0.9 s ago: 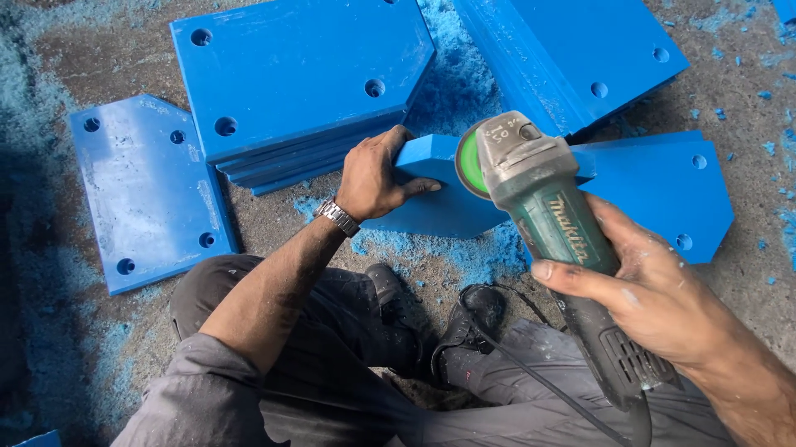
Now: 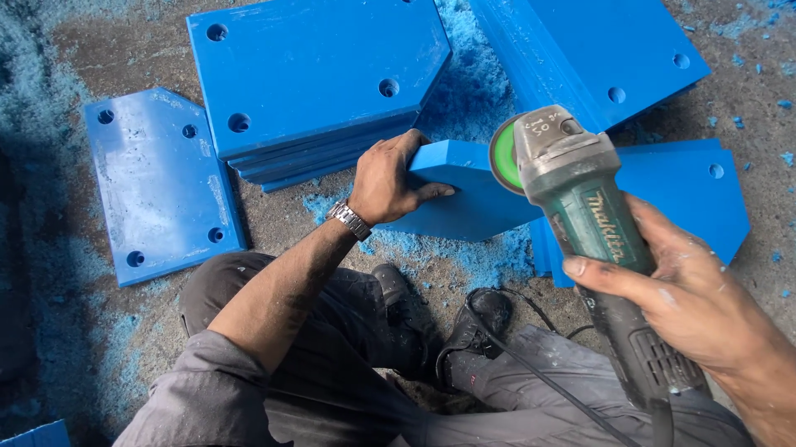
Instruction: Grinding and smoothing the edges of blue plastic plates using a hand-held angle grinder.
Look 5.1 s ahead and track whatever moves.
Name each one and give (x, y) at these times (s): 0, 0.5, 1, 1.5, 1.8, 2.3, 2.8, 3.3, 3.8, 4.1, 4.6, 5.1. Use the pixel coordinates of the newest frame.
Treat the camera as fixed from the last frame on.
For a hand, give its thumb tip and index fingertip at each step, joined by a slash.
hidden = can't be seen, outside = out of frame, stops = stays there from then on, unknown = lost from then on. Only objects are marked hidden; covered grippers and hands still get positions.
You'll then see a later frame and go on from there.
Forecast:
green angle grinder: (597, 242) (582, 245) (592, 235) (669, 255) (699, 280) (686, 291) (711, 319) (689, 316) (588, 315) (553, 299) (520, 321) (530, 319)
blue plastic plate: (473, 192) (464, 196) (473, 192) (485, 188) (495, 191) (495, 196) (463, 186) (457, 185) (368, 214) (381, 221) stops
left hand: (452, 195)/(428, 152) (451, 193)/(426, 151) (451, 194)/(428, 151) (455, 195)/(428, 152) (453, 200)/(427, 158) (453, 200)/(429, 154) (381, 205)/(366, 168) (447, 190)/(420, 160) (441, 231)/(431, 206) (446, 247)/(446, 219) (442, 251)/(436, 228) (444, 249)/(435, 228)
right hand: (576, 271)/(586, 206) (554, 281)/(557, 216) (562, 260)/(574, 203) (647, 278)/(657, 237) (683, 300)/(690, 262) (673, 312)/(674, 265) (708, 331)/(703, 305) (692, 336)/(678, 305) (573, 319)/(572, 297) (534, 294)/(544, 284) (506, 313)/(518, 304) (510, 311)/(519, 303)

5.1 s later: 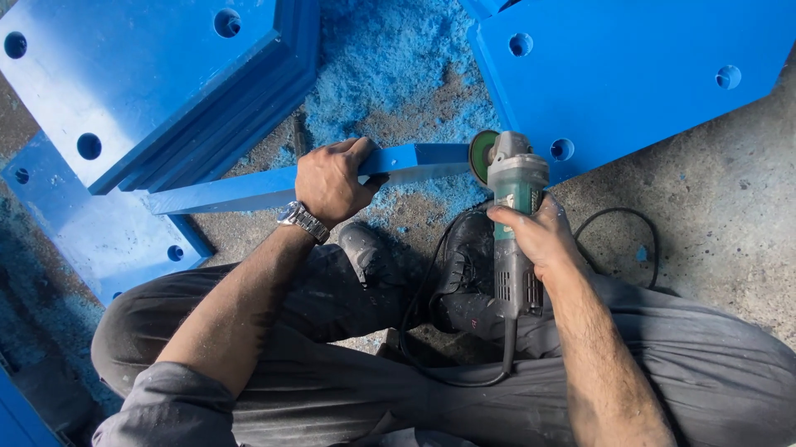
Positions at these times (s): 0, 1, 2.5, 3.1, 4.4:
green angle grinder: (515, 217) (498, 219) (479, 172) (442, 159) (271, 177)
blue plastic plate: (296, 184) (292, 185) (326, 155) (324, 156) (297, 177)
left hand: (384, 179)/(364, 160) (382, 182)/(367, 165) (261, 183)/(261, 155) (259, 180)/(253, 157) (207, 196)/(193, 163)
right hand: (487, 218)/(500, 203) (472, 220)/(488, 195) (451, 198)/(492, 132) (424, 188)/(460, 129) (271, 211)/(279, 141)

